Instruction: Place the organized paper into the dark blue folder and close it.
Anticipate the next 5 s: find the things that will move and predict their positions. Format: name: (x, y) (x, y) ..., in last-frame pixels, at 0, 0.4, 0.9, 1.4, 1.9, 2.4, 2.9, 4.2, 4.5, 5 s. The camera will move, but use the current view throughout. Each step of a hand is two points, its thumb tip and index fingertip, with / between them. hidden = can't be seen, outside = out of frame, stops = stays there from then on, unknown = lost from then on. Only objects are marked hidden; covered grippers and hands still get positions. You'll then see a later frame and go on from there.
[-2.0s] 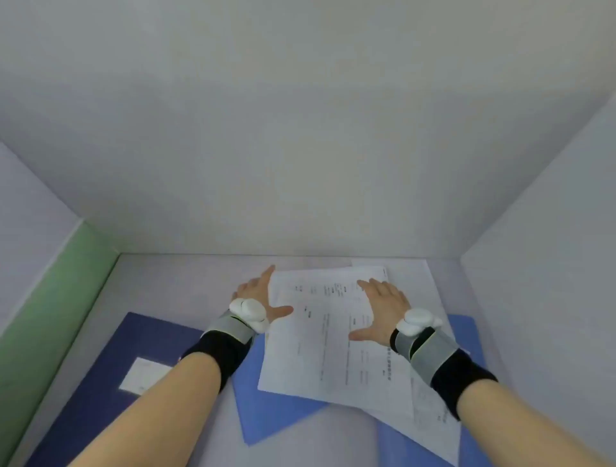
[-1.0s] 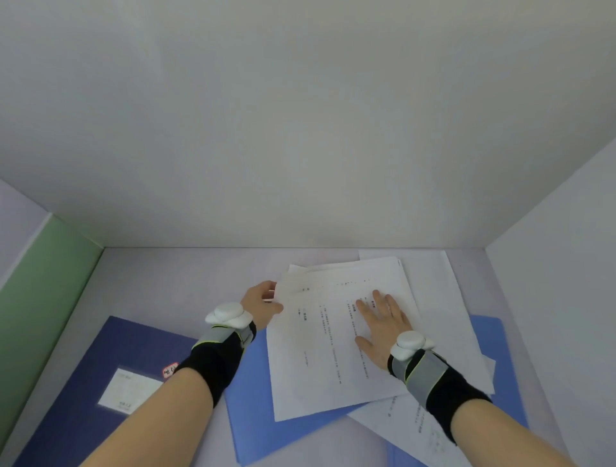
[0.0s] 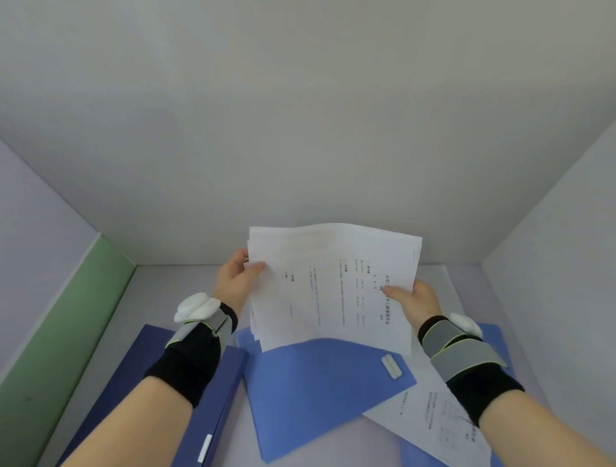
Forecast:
stack of printed papers: (333, 286) (330, 295) (334, 299) (323, 301) (270, 279) (277, 282) (286, 294) (298, 326) (334, 319) (368, 344)
dark blue box folder: (144, 400) (144, 400) (144, 400) (144, 400) (144, 400) (144, 400) (144, 400) (171, 404) (218, 387) (270, 380)
left hand: (263, 265)/(264, 252) (260, 295)/(262, 277) (267, 317)/(273, 312) (249, 302)/(260, 293) (207, 316)/(217, 308) (216, 325)/(232, 310) (230, 367)/(218, 343) (240, 337)/(231, 299) (289, 339)/(284, 311) (342, 364)/(333, 341)
right hand: (383, 287)/(384, 277) (379, 296)/(382, 284) (384, 311)/(382, 301) (383, 299)/(379, 285) (331, 298)/(332, 292) (286, 313)/(287, 299) (306, 320)/(321, 312) (320, 343)/(331, 331) (340, 344)/(350, 328) (370, 362)/(369, 349)

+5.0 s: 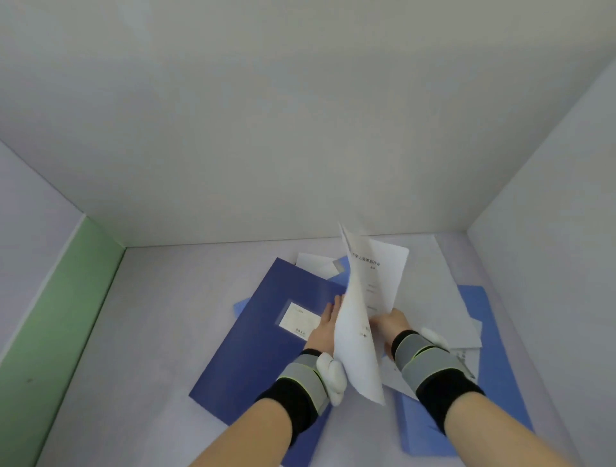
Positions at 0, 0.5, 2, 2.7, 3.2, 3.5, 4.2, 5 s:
stack of printed papers: (366, 308) (363, 309) (310, 348) (313, 332) (307, 314) (284, 302) (254, 233) (252, 286)
dark blue box folder: (274, 347) (270, 333) (282, 350) (279, 343) (273, 340) (288, 343) (290, 339) (292, 351)
left hand: (342, 326)/(332, 307) (329, 331)/(340, 300) (331, 271)/(344, 270) (315, 244)/(332, 199) (255, 275)/(276, 237) (224, 310)/(242, 272) (226, 312)/(235, 306) (221, 320)/(230, 320)
right hand: (368, 324)/(366, 313) (360, 329)/(356, 321) (341, 322)/(342, 314) (346, 327)/(351, 319) (346, 304)/(340, 298) (338, 274)/(327, 266) (315, 218)/(305, 208) (287, 260)/(286, 264)

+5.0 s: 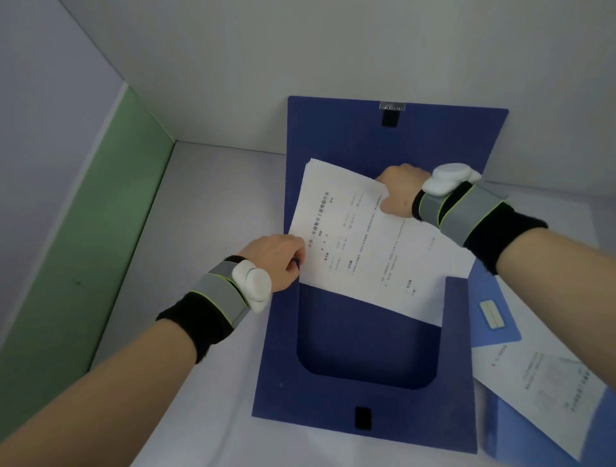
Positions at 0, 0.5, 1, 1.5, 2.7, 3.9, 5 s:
stack of printed papers: (377, 246) (365, 282) (368, 321) (381, 332) (381, 332) hidden hidden
dark blue box folder: (371, 313) (367, 308) (370, 299) (369, 295) (367, 286) (358, 308) (355, 309)
left hand: (290, 259)/(299, 260) (291, 259)/(300, 259) (293, 256)/(304, 250) (297, 244)/(294, 234) (264, 212)/(277, 211) (273, 258)/(274, 237) (352, 368)/(350, 275)
right hand: (386, 199)/(381, 204) (361, 229)/(350, 218) (362, 251)/(353, 248) (382, 252)/(368, 253) (484, 218)/(462, 223) (445, 268)/(462, 246) (354, 369)/(368, 271)

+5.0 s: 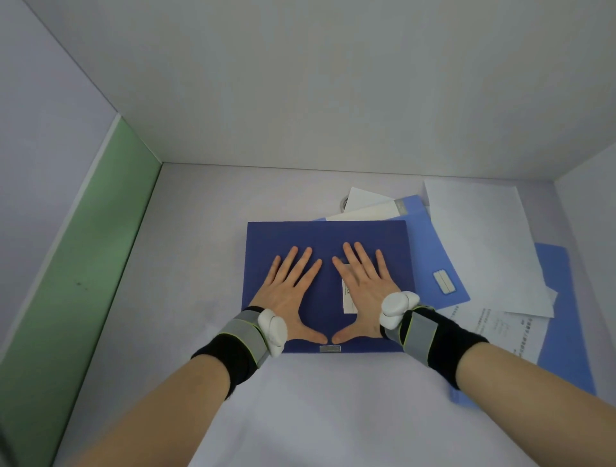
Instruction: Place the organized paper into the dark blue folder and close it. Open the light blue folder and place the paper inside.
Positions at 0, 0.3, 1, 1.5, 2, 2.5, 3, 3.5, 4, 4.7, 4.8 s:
dark blue box folder: (327, 285) (328, 285) (329, 285) (283, 266) (270, 265) (271, 264) (251, 249) (215, 234) (198, 230) (187, 224) (187, 223)
left hand: (329, 336)/(321, 256) (331, 336)/(321, 257) (294, 280)/(283, 236) (258, 278)/(234, 244) (253, 250)/(227, 214) (265, 232)/(250, 197) (237, 219)/(216, 189) (194, 212)/(167, 187) (177, 216)/(175, 193) (203, 203)/(206, 178) (226, 201)/(232, 177)
right hand: (331, 336)/(336, 253) (331, 337)/(336, 254) (379, 259)/(402, 233) (332, 221)/(344, 189) (320, 225)/(343, 194) (342, 238)/(365, 267) (314, 216)/(320, 226) (272, 209)/(278, 201) (251, 212)/(259, 193) (260, 213)/(264, 196) (269, 214)/(275, 196)

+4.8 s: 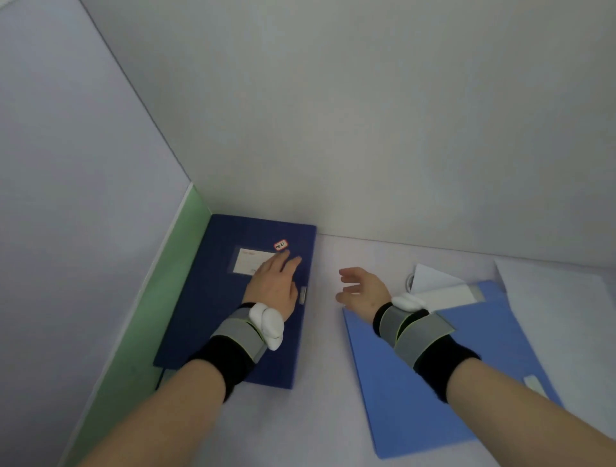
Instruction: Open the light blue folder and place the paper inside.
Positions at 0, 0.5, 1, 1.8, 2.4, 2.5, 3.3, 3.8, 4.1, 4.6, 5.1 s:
light blue clip folder: (448, 371) (448, 371) (440, 364) (454, 381) (521, 454) (523, 454) (435, 395) (410, 385) (405, 385) (366, 381) (362, 381)
white printed sheet: outside outside outside outside outside outside outside outside outside (597, 401) (599, 402)
left hand: (292, 278)/(297, 251) (426, 349)/(426, 309) (498, 445)/(494, 356) (541, 398)/(503, 346) (598, 391)/(541, 372) (595, 390)/(537, 357) (443, 359)/(435, 321) (400, 377)/(425, 339) (386, 384)/(416, 338) (358, 414)/(372, 335) (350, 394)/(366, 334)
right hand: (336, 295)/(340, 272) (442, 344)/(449, 314) (527, 387)/(524, 357) (579, 326)/(561, 328) (547, 317)/(515, 330) (526, 326)/(508, 336) (463, 410)/(455, 355) (470, 417)/(449, 353) (467, 412)/(451, 345) (466, 401)/(450, 337) (466, 368)/(470, 337)

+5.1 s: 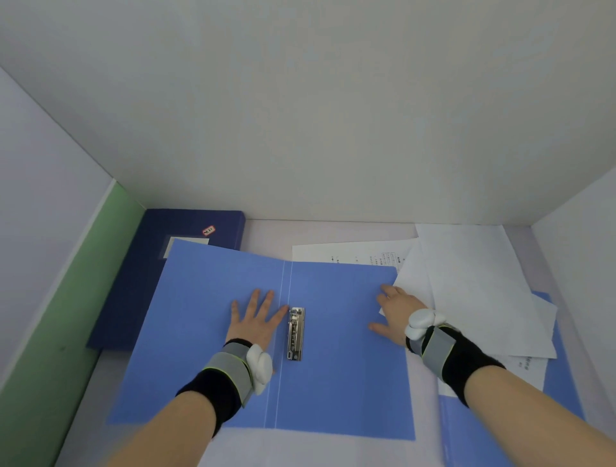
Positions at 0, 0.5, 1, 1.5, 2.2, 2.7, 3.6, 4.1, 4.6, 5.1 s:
white worksheet with blank back: (481, 287) (481, 287) (481, 287) (481, 287) (481, 287) (481, 287) (493, 287) (494, 259) (465, 270) (440, 316)
white printed sheet: (457, 327) (452, 325) (452, 325) (452, 325) (452, 325) (452, 325) (452, 325) (462, 317) (423, 313) (401, 303)
left hand: (270, 354)/(284, 301) (288, 341)/(282, 313) (293, 358)/(274, 326) (293, 329)/(281, 323) (293, 298)/(277, 302) (306, 277)/(292, 287) (402, 297)/(386, 275) (391, 302)/(386, 297) (369, 301)/(365, 297) (347, 310)/(344, 300)
right hand: (367, 319)/(377, 295) (335, 351)/(325, 315) (335, 352)/(322, 314) (338, 353)/(323, 314) (340, 351)/(322, 313) (333, 338)/(325, 314) (441, 327)/(470, 292) (479, 288)/(477, 281) (490, 265)/(475, 254) (486, 292)/(464, 299)

